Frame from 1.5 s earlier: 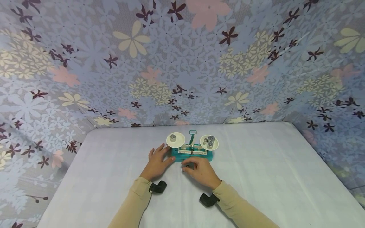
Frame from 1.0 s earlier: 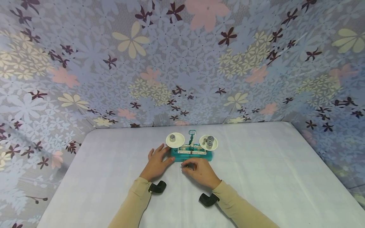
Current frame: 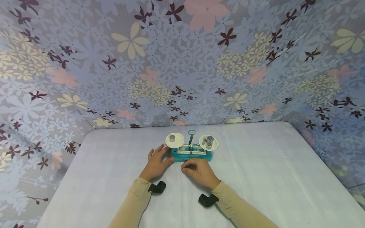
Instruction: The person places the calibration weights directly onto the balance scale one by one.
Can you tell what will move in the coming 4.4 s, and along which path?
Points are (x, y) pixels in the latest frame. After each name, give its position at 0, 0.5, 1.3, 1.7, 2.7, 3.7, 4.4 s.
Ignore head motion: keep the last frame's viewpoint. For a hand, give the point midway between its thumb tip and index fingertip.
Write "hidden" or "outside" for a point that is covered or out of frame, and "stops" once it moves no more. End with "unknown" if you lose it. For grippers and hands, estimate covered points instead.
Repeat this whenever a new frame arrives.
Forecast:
small steel calibration weight: (182, 170) (182, 170) (181, 168) (180, 167) (181, 161) (178, 145) (177, 140)
right hand: (186, 168) (186, 167) (185, 165) (185, 164) (185, 158) (183, 143) (182, 138)

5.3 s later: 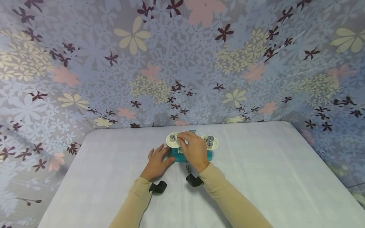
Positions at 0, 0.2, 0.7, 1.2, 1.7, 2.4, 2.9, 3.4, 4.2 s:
right hand: (182, 136) (181, 136) (180, 134) (180, 134) (180, 133) (185, 135) (189, 139) (190, 147) (192, 156)

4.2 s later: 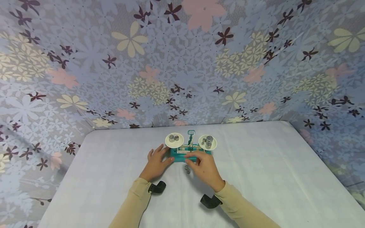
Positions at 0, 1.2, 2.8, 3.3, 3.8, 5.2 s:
right hand: (189, 158) (190, 163) (191, 165) (191, 166) (191, 166) (192, 162)

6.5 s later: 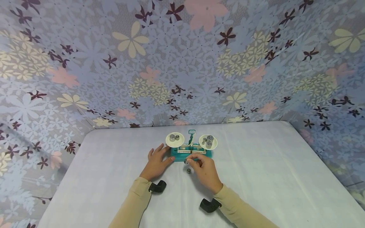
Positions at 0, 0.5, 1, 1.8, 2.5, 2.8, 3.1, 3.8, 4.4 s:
small steel calibration weight: (185, 161) (184, 160) (182, 155) (178, 148) (175, 145) (174, 144) stops
right hand: (191, 159) (190, 157) (187, 152) (183, 146) (180, 142) (179, 142) stops

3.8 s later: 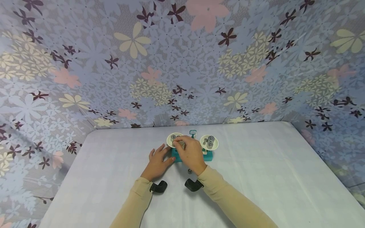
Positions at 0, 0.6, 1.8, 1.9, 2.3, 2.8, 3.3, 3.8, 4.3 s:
right hand: (178, 141) (177, 141) (178, 141) (178, 141) (181, 141) (185, 145) (188, 149) (190, 156) (193, 159)

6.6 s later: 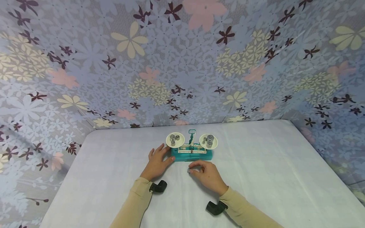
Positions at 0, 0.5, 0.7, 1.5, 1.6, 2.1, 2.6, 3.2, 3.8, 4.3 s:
small steel calibration weight: (189, 171) (189, 171) (189, 171) (189, 171) (189, 171) (189, 171) (189, 170) (190, 167) (189, 164) (188, 162)
right hand: (193, 168) (193, 169) (193, 169) (193, 169) (193, 169) (193, 169) (194, 167) (194, 165) (194, 162) (193, 159)

